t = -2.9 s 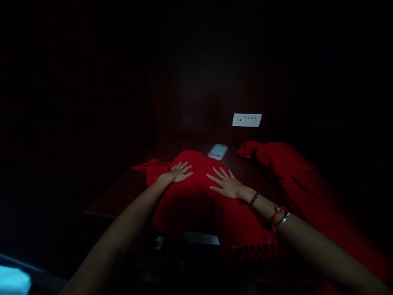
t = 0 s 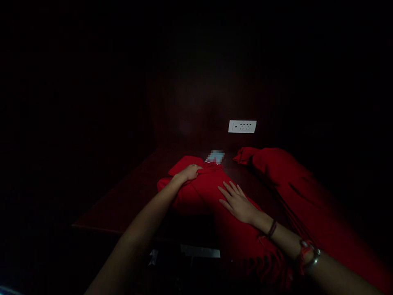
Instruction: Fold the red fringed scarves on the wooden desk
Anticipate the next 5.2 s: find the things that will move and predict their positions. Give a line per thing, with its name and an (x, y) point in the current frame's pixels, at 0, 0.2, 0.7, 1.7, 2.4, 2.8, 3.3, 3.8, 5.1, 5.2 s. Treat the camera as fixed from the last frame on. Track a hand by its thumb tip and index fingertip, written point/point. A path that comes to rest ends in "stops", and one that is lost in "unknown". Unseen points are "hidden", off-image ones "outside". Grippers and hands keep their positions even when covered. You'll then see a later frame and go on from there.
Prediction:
red fringed scarf: (208, 190) (205, 190) (199, 185) (200, 187) (202, 187) (203, 186) (204, 185) (208, 188) (203, 188) (203, 187)
left hand: (196, 173)/(203, 171) (190, 176)/(191, 175) (184, 165)/(184, 159) (192, 172)/(194, 172) (192, 166)/(192, 163) (197, 170)/(195, 161) (197, 169)/(194, 164) (206, 179)/(204, 167) (191, 174)/(198, 170) (193, 172)/(197, 170)
right hand: (221, 202)/(219, 189) (220, 199)/(214, 186) (218, 191)/(211, 180) (215, 189)/(209, 181) (219, 184)/(217, 182) (217, 187)/(213, 178) (218, 188)/(212, 178) (219, 181)/(216, 179) (209, 175)/(203, 175) (208, 174)/(202, 172)

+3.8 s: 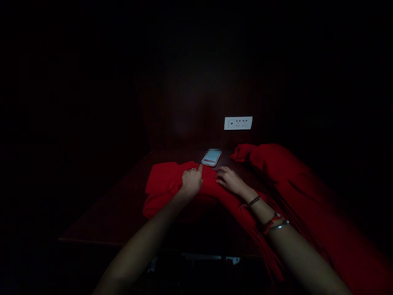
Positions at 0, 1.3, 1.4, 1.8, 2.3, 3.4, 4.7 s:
left hand: (203, 179)/(201, 166) (188, 175)/(194, 170) (189, 173)/(194, 170) (194, 176)/(193, 168) (189, 173)/(193, 169) (200, 174)/(206, 165) (201, 173)/(201, 168)
right hand: (217, 181)/(214, 179) (206, 175)/(200, 176) (205, 174)/(198, 172) (208, 174)/(200, 169) (205, 176)/(196, 175) (217, 174)/(216, 175) (228, 173)/(225, 174)

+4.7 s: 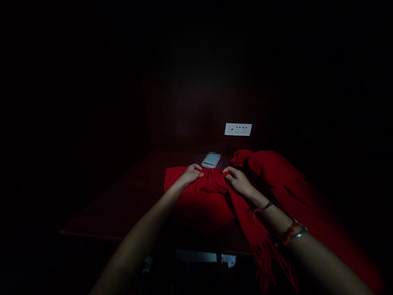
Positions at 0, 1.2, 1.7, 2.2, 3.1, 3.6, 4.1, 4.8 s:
red fringed scarf: (211, 190) (224, 193) (220, 193) (225, 188) (212, 190) (213, 180) (216, 187) (220, 183)
left hand: (201, 175)/(201, 170) (194, 179)/(195, 177) (198, 174)/(196, 179) (191, 173)/(185, 177) (188, 167)/(187, 171) (181, 178)/(178, 180) (173, 185)/(173, 186) (190, 172)/(191, 172)
right hand: (227, 175)/(224, 176) (292, 201)/(290, 202) (245, 206)/(244, 190) unknown

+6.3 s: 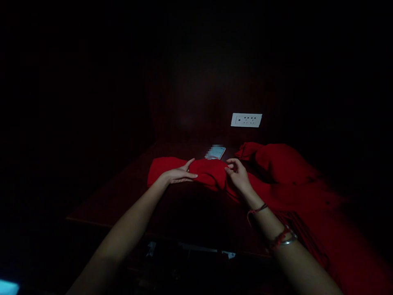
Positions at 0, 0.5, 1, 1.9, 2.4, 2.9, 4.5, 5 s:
red fringed scarf: (214, 175) (214, 174) (208, 181) (209, 183) (207, 184) (213, 189) (218, 190) (216, 193)
left hand: (195, 176)/(194, 158) (195, 181)/(195, 158) (180, 187)/(185, 164) (185, 161)/(182, 165) (193, 172)/(191, 174) (198, 176)/(197, 179) (195, 174)/(194, 167) (202, 188)/(195, 178)
right hand: (225, 167)/(227, 162) (223, 172)/(227, 161) (220, 193)/(220, 168) (210, 167)/(211, 163) (210, 169)/(208, 169) (207, 174)/(203, 175) (244, 198)/(245, 198) (230, 202)/(222, 176)

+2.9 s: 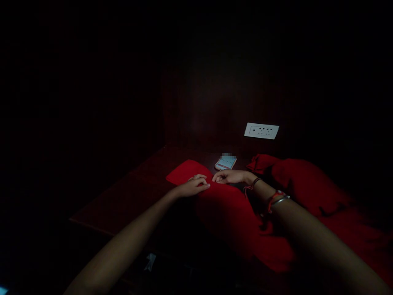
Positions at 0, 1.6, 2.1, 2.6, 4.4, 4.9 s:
red fringed scarf: (224, 203) (232, 206) (231, 209) (224, 198) (204, 199) (206, 203)
left hand: (209, 186)/(207, 189) (207, 185)/(205, 176) (214, 201)/(206, 188) unknown
right hand: (218, 185)/(214, 186) (263, 220)/(263, 219) (249, 223)/(237, 190) (238, 203)/(234, 186) (216, 177)/(214, 173) (221, 185)/(219, 177)

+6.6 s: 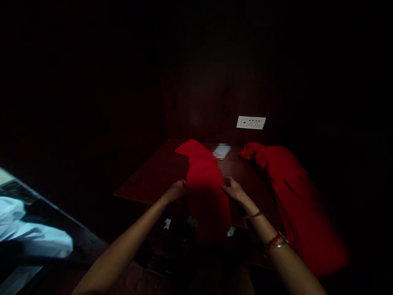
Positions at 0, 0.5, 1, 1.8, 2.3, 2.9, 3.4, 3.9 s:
right hand: (221, 184)/(223, 177) (229, 191)/(229, 177) (229, 186)/(228, 177) (223, 181)/(224, 174) (223, 176)/(221, 170) (221, 165)/(221, 163) (196, 178)/(190, 171) (203, 180)/(200, 181)

